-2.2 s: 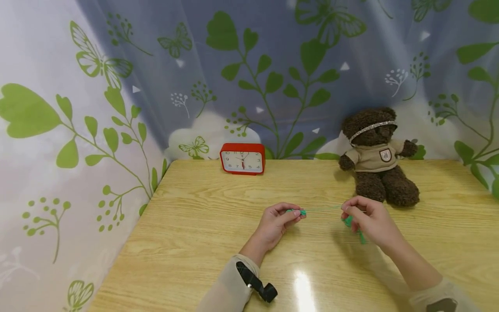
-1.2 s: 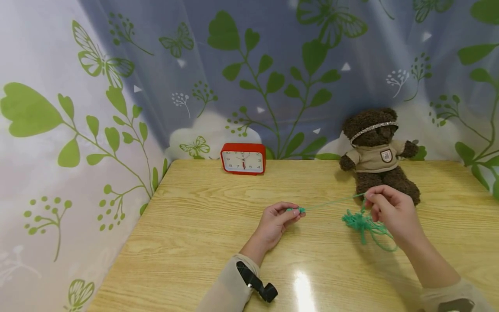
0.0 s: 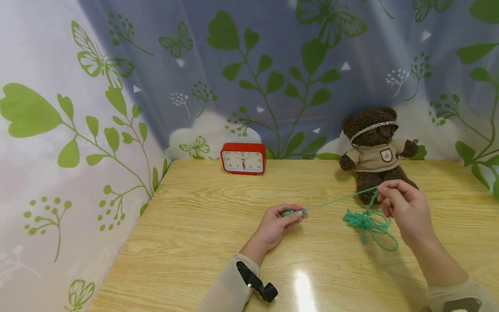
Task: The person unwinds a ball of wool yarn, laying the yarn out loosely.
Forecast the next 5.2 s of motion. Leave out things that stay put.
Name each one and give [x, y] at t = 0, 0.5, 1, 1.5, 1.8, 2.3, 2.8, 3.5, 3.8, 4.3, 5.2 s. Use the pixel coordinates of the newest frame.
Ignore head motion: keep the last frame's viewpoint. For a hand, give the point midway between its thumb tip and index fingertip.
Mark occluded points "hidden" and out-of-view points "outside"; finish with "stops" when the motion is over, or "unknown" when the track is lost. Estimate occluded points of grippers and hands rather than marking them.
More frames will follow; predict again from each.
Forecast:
right hand: [373, 187] [404, 178] [373, 194] [340, 216] [321, 213] [313, 226] [333, 209] [350, 198] [359, 193] [365, 190] [373, 186]

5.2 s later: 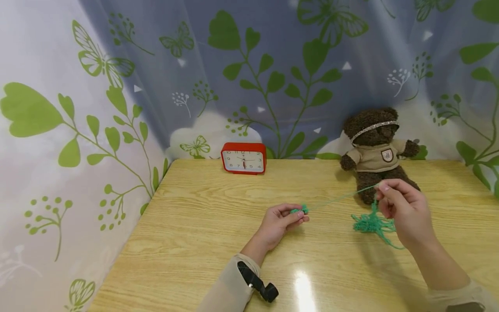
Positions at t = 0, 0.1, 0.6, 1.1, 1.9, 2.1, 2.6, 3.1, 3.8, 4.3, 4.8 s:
right hand: [374, 186] [382, 183] [362, 201] [335, 221] [311, 220] [311, 226] [332, 207] [351, 196] [379, 184] [363, 197] [335, 217]

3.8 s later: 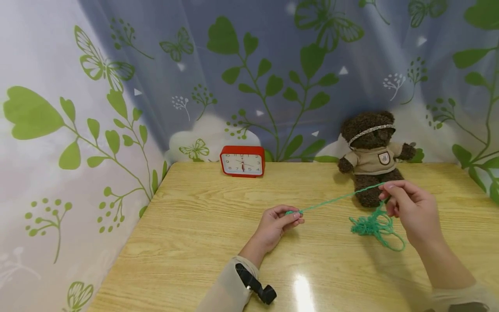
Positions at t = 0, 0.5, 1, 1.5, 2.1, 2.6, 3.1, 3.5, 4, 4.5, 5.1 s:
green wool yarn: [299, 212] [298, 212] [298, 213] [299, 217] [301, 219] [298, 214] [295, 212] [294, 212] [294, 211] [301, 217] [303, 222]
left hand: [296, 210] [296, 210] [298, 211] [301, 214] [301, 215] [298, 211] [297, 210] [296, 209] [296, 209] [299, 212] [304, 218]
right hand: [376, 186] [360, 199] [333, 219] [311, 218] [315, 228] [339, 209] [364, 195] [386, 188] [390, 187] [344, 216] [311, 222]

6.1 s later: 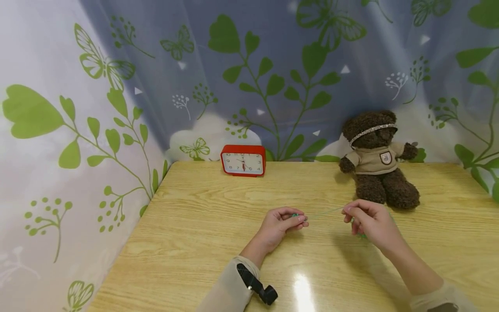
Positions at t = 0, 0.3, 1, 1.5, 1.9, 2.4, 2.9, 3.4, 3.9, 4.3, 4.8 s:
right hand: [339, 207] [347, 202] [390, 183] [355, 217] [326, 215] [309, 224] [308, 229] [327, 216] [343, 207] [361, 197] [370, 193]

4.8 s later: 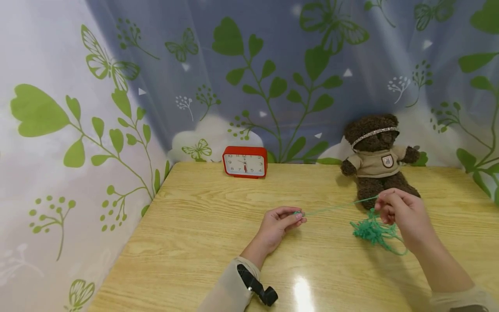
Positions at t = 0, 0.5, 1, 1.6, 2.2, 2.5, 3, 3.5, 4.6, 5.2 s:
green wool yarn: [298, 214] [297, 212] [299, 214] [302, 218] [305, 223] [305, 221] [301, 218] [300, 216] [299, 215] [303, 219]
left hand: [299, 210] [297, 208] [298, 210] [302, 215] [305, 220] [304, 218] stops
right hand: [372, 195] [384, 191] [360, 201] [332, 212] [308, 230] [316, 224] [341, 210] [358, 201] [359, 203] [332, 210]

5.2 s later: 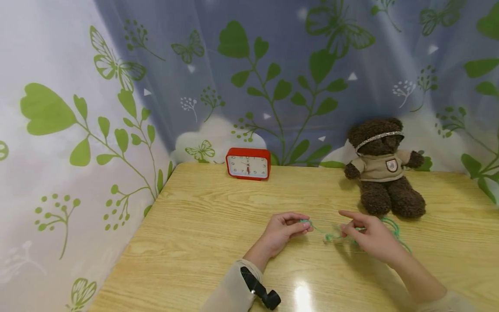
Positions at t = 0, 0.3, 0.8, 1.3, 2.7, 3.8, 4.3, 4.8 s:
green wool yarn: [306, 222] [307, 223] [308, 226] [308, 225] [309, 226] [308, 223] [310, 224] [314, 230]
right hand: [335, 213] [322, 216] [310, 235] [323, 228] [353, 212] [381, 196] [352, 221] [328, 224]

